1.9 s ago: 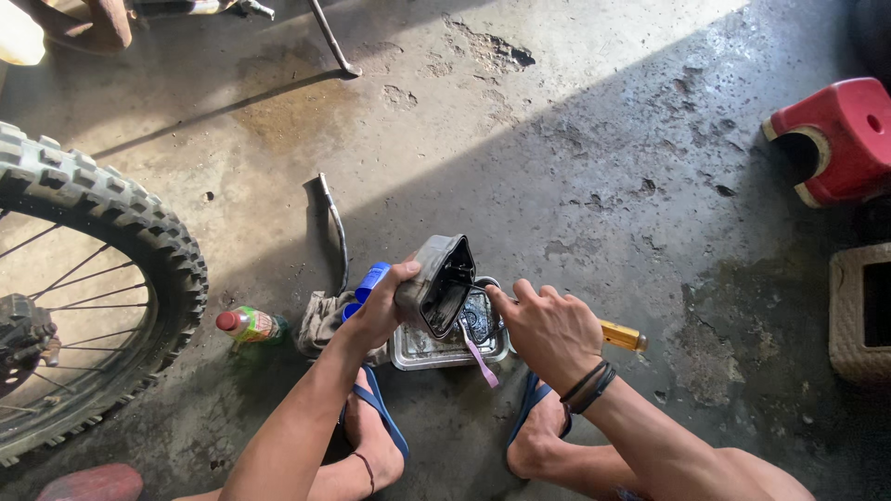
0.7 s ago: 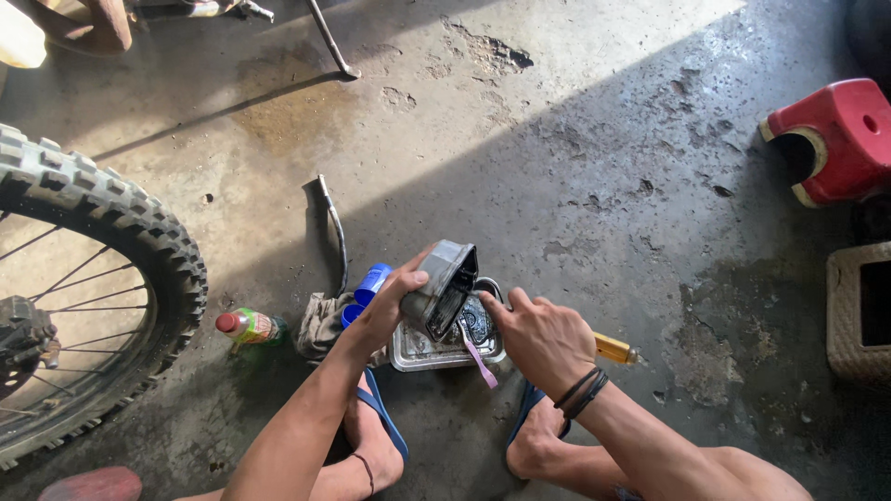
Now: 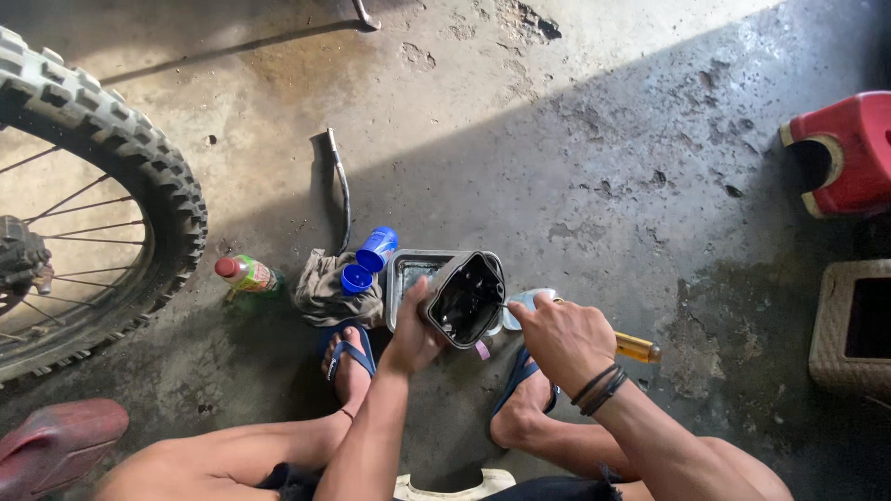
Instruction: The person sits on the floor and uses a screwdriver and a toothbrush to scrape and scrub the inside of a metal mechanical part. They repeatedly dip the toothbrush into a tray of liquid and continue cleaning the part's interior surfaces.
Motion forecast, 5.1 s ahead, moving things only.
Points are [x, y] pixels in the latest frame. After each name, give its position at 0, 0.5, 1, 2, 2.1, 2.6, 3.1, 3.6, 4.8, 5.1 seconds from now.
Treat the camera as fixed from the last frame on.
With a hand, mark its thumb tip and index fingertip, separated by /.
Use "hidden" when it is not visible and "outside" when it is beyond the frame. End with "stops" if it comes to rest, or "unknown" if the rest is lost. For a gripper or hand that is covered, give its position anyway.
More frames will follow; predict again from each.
grey metal engine cover: [464, 299] [444, 307] [452, 303] [457, 312] stops
yellow-handled screwdriver: [629, 345] [493, 311] [610, 449] [588, 428] [590, 418] [587, 418] [585, 418] [585, 425] stops
left hand: [426, 278]/[466, 280] [393, 310]/[438, 287] [399, 313]/[450, 279] [439, 317]/[450, 272] stops
right hand: [541, 326]/[523, 318] [538, 344]/[511, 319] [529, 363]/[511, 353] [502, 356]/[489, 352] [509, 346]/[496, 340] [510, 349]/[496, 338] [509, 346]/[493, 333] [505, 352]/[486, 342] stops

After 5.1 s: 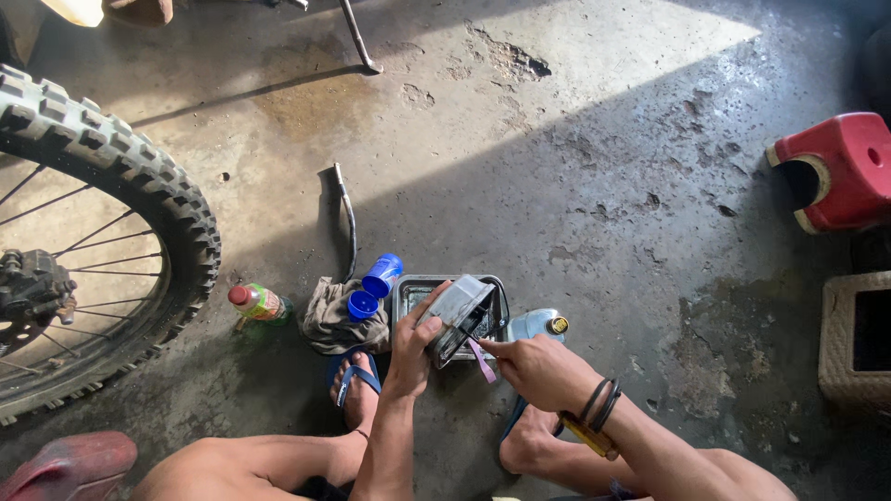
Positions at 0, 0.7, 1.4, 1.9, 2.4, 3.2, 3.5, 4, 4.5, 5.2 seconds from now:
yellow-handled screwdriver: [585, 431] [583, 425] [580, 427] [585, 424] [585, 429] [572, 438] [570, 442] [579, 444] [577, 451] [576, 452]
left hand: [437, 319]/[448, 281] [434, 317]/[445, 278] [438, 320]/[450, 282] [437, 322]/[452, 285] [438, 323]/[455, 286] [422, 319]/[442, 285] stops
right hand: [501, 364]/[484, 354] [500, 354]/[480, 342] [504, 353]/[485, 336] [502, 342]/[485, 327] [502, 353]/[482, 338] [483, 360]/[466, 346] [484, 373]/[458, 360] [482, 380]/[453, 373] [482, 385]/[457, 372] [490, 367]/[466, 345]

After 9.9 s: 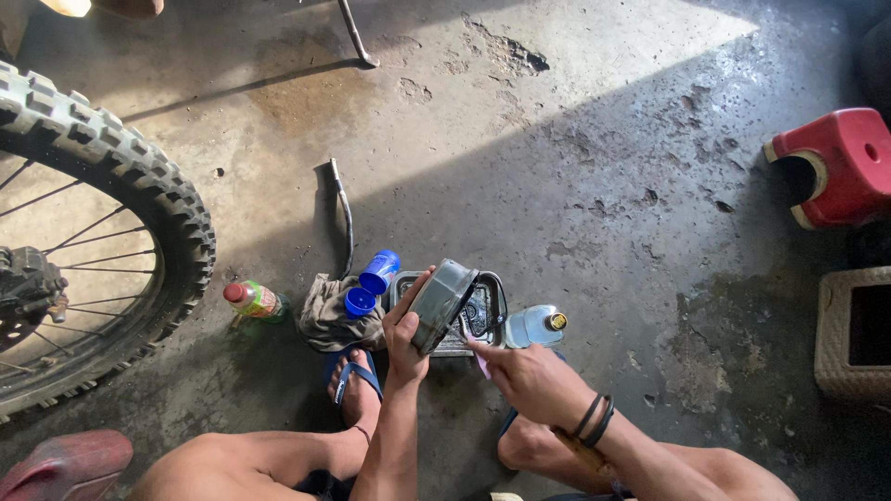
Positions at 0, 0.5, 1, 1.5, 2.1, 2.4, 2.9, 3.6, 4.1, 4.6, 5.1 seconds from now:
grey metal engine cover: [441, 305] [442, 304] [444, 305] [442, 305] [442, 302] [442, 303] [444, 303] [411, 293] [419, 295] [425, 294] [440, 296]
yellow-handled screwdriver: [576, 447] [575, 443] [573, 453] [573, 449] [578, 435] [579, 434] [578, 427] [609, 437] [474, 308] [585, 398] [614, 456]
left hand: [414, 315]/[429, 274] [414, 315]/[429, 275] [416, 315]/[431, 275] [415, 315]/[431, 274] [413, 313]/[427, 273] [414, 313]/[428, 274] [415, 311]/[431, 273] [361, 300]/[392, 271] [371, 304]/[397, 275] [375, 303]/[396, 273] [398, 283]/[425, 264]
right hand: [488, 362]/[465, 341] [492, 360]/[465, 339] [485, 369]/[460, 352] [490, 368]/[462, 347] [497, 352]/[470, 332] [496, 346]/[474, 328] [497, 342]/[476, 321] [523, 356]/[488, 335] [517, 349]/[494, 320] [555, 320]/[560, 305] [549, 369]/[523, 364]

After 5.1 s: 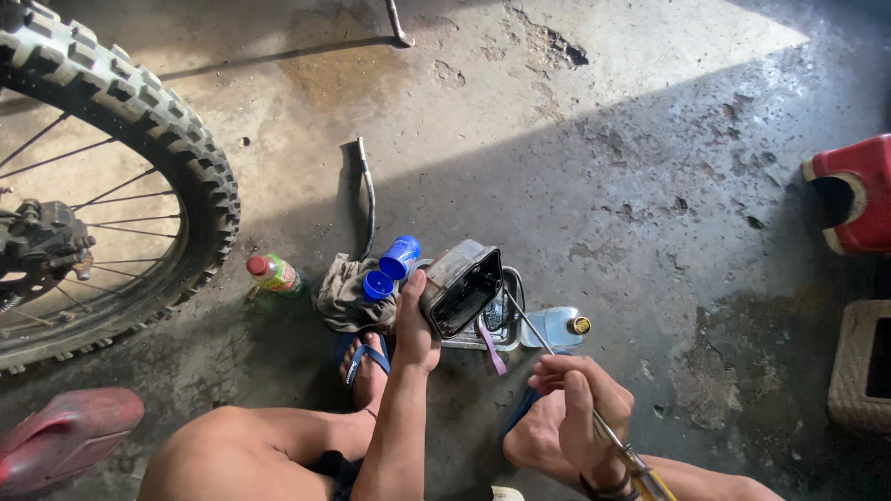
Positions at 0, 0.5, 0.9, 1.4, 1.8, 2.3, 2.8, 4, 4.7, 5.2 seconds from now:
grey metal engine cover: [459, 288] [464, 301] [467, 306] stops
yellow-handled screwdriver: [636, 468] [576, 461] [555, 473] [555, 474] [568, 466] stops
left hand: [418, 272]/[446, 254] [415, 281]/[454, 269] [416, 298]/[459, 272] [424, 303]/[457, 273] [429, 304]/[461, 273] stops
right hand: [575, 374]/[545, 365] [496, 378]/[498, 377] [493, 383]/[504, 387] [493, 386]/[499, 391] [498, 377]/[502, 382] [502, 382]/[506, 389] [502, 383]/[503, 391] [491, 387]/[495, 394] stops

